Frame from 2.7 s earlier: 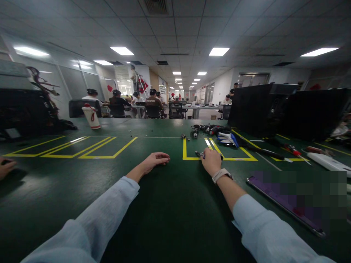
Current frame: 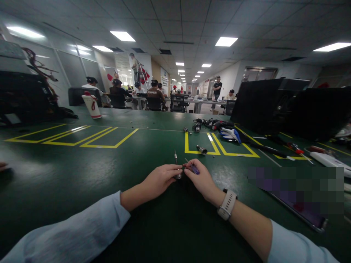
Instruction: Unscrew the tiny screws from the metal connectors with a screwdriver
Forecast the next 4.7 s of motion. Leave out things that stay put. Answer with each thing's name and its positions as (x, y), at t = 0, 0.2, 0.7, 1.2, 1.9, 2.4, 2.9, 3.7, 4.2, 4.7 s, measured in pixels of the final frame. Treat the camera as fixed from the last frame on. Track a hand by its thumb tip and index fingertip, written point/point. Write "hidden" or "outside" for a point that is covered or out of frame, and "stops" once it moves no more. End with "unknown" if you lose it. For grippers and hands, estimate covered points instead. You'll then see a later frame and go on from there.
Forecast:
purple-handled screwdriver: (194, 169) (192, 169) (192, 170) (194, 169) (199, 166) (196, 168) (200, 169) (189, 181) (195, 177) (193, 170)
round metal connector: (178, 172) (180, 164) (182, 165) (172, 162) (171, 162) (171, 162) (171, 162) (171, 165) stops
left hand: (173, 180)/(184, 173) (173, 179)/(185, 176) (174, 181)/(187, 177) (173, 170)/(175, 158) (171, 167)/(172, 157) (172, 167)/(172, 157) (172, 167)/(173, 157) (174, 166)/(174, 160) (173, 166)/(172, 161) (171, 164)/(170, 159)
right hand: (186, 169)/(186, 168) (186, 172)/(185, 169) (187, 172)/(185, 169) (187, 170)/(184, 169) (188, 162)/(188, 172) (186, 166)/(186, 176) (189, 164)/(186, 172) (179, 178)/(176, 182) (183, 172)/(181, 180) (182, 168)/(182, 176)

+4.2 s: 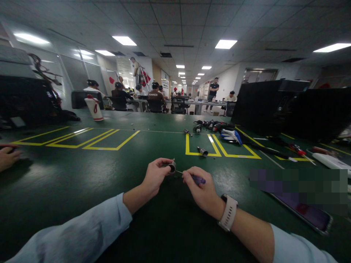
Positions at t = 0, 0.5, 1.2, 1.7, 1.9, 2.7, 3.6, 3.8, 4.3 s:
purple-handled screwdriver: (196, 178) (195, 171) (199, 173) (191, 178) (190, 180) (202, 168) (200, 168) (204, 167) (195, 175)
right hand: (184, 173)/(183, 181) (183, 169)/(183, 178) (186, 170)/(184, 178) (182, 175)/(179, 178) (181, 177)/(178, 179) (191, 164)/(191, 173) (188, 164)/(187, 173) (194, 162)/(192, 171) (184, 171)/(182, 178)

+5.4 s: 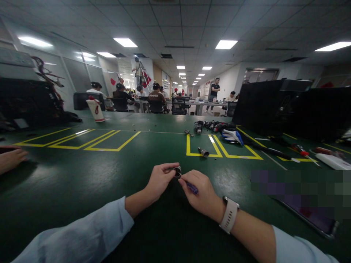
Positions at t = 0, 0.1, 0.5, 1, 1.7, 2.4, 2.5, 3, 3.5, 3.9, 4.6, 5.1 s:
purple-handled screwdriver: (190, 186) (190, 186) (188, 189) (188, 192) (187, 185) (209, 153) (210, 152) (207, 152) (207, 163) (198, 181) (202, 180) (212, 178)
round metal connector: (177, 172) (177, 172) (177, 172) (176, 172) (167, 157) (176, 153) (177, 154) (179, 155) stops
round metal connector: (204, 153) (204, 153) (204, 153) (204, 153) (204, 153) (204, 153) (203, 152) (202, 152) (205, 163) (195, 185) (190, 192) (187, 188)
left hand: (177, 171)/(180, 164) (177, 171)/(180, 164) (176, 171)/(180, 164) (176, 171)/(179, 165) (167, 158)/(170, 149) (176, 156)/(176, 145) (177, 156)/(177, 144) (176, 152)/(176, 144) (189, 180)/(195, 171) (189, 202)/(196, 186) (182, 197)/(189, 193) (180, 189)/(188, 186)
right hand: (181, 183)/(179, 186) (181, 183)/(179, 186) (181, 185)/(178, 187) (180, 187)/(178, 189) (179, 182)/(177, 184) (204, 152)/(203, 150) (205, 151)/(207, 148) (202, 154)/(203, 150) (204, 168)/(202, 160) (191, 189)/(187, 179) (192, 183)/(189, 173) (206, 167)/(205, 184)

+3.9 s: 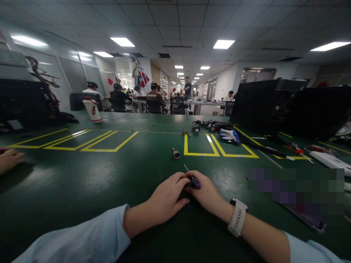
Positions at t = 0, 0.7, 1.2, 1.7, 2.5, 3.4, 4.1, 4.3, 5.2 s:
purple-handled screwdriver: (194, 180) (198, 179) (207, 177) (206, 181) (207, 184) (198, 178) (203, 191) (202, 193) (200, 198)
round metal connector: (190, 183) (184, 191) (181, 187) (179, 177) (181, 176) stops
left hand: (186, 201)/(192, 185) (179, 196)/(185, 192) (176, 188)/(184, 185) (179, 185)/(181, 173) (182, 186)/(182, 172) (180, 181)/(179, 169) (177, 176)/(179, 166) (178, 176)/(178, 166) (181, 177)/(179, 167)
right hand: (188, 188)/(183, 178) (188, 182)/(185, 172) (202, 166)/(201, 183) (200, 168)/(201, 186) (196, 174)/(194, 190) (197, 166)/(192, 177) (191, 182)/(189, 194) (190, 184)/(189, 195) (188, 189)/(189, 200)

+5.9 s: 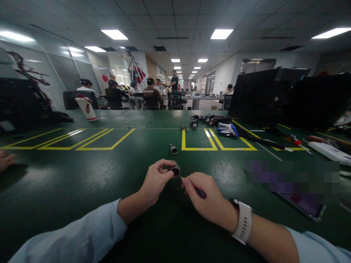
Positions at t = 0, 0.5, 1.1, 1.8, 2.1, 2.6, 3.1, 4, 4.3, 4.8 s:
purple-handled screwdriver: (197, 191) (200, 187) (195, 192) (195, 192) (195, 192) (207, 183) (201, 179) (199, 178) (198, 183) (195, 188)
right hand: (184, 181)/(185, 194) (186, 179)/(186, 192) (187, 191)/(191, 190) (187, 192)/(187, 196) (188, 191)/(187, 195) (192, 183)/(196, 186) (191, 184)/(193, 184) (189, 177)/(190, 181) (187, 182)/(187, 185) (187, 186)/(187, 190)

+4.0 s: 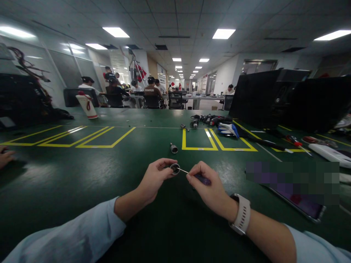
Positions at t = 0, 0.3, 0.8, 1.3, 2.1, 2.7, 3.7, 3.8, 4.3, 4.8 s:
purple-handled screwdriver: (200, 178) (198, 183) (196, 187) (192, 182) (199, 158) (203, 145) (190, 183) (190, 183) (188, 170) (187, 171)
round metal connector: (175, 169) (174, 170) (173, 171) (159, 148) (165, 147) (163, 149) (170, 169) (170, 169) (169, 167) (168, 166)
left hand: (176, 169)/(177, 162) (176, 169)/(177, 163) (175, 169)/(177, 164) (162, 148)/(160, 139) (167, 150)/(167, 142) (165, 154)/(165, 147) (177, 173)/(172, 172) (177, 172)/(172, 172) stops
right hand: (189, 176)/(191, 180) (188, 181)/(188, 184) (188, 185)/(187, 189) (190, 189)/(186, 183) (194, 145)/(194, 142) (200, 144)/(198, 142) (180, 180)/(178, 184) (180, 179)/(179, 184) (189, 164)/(187, 170) (189, 165)/(187, 169)

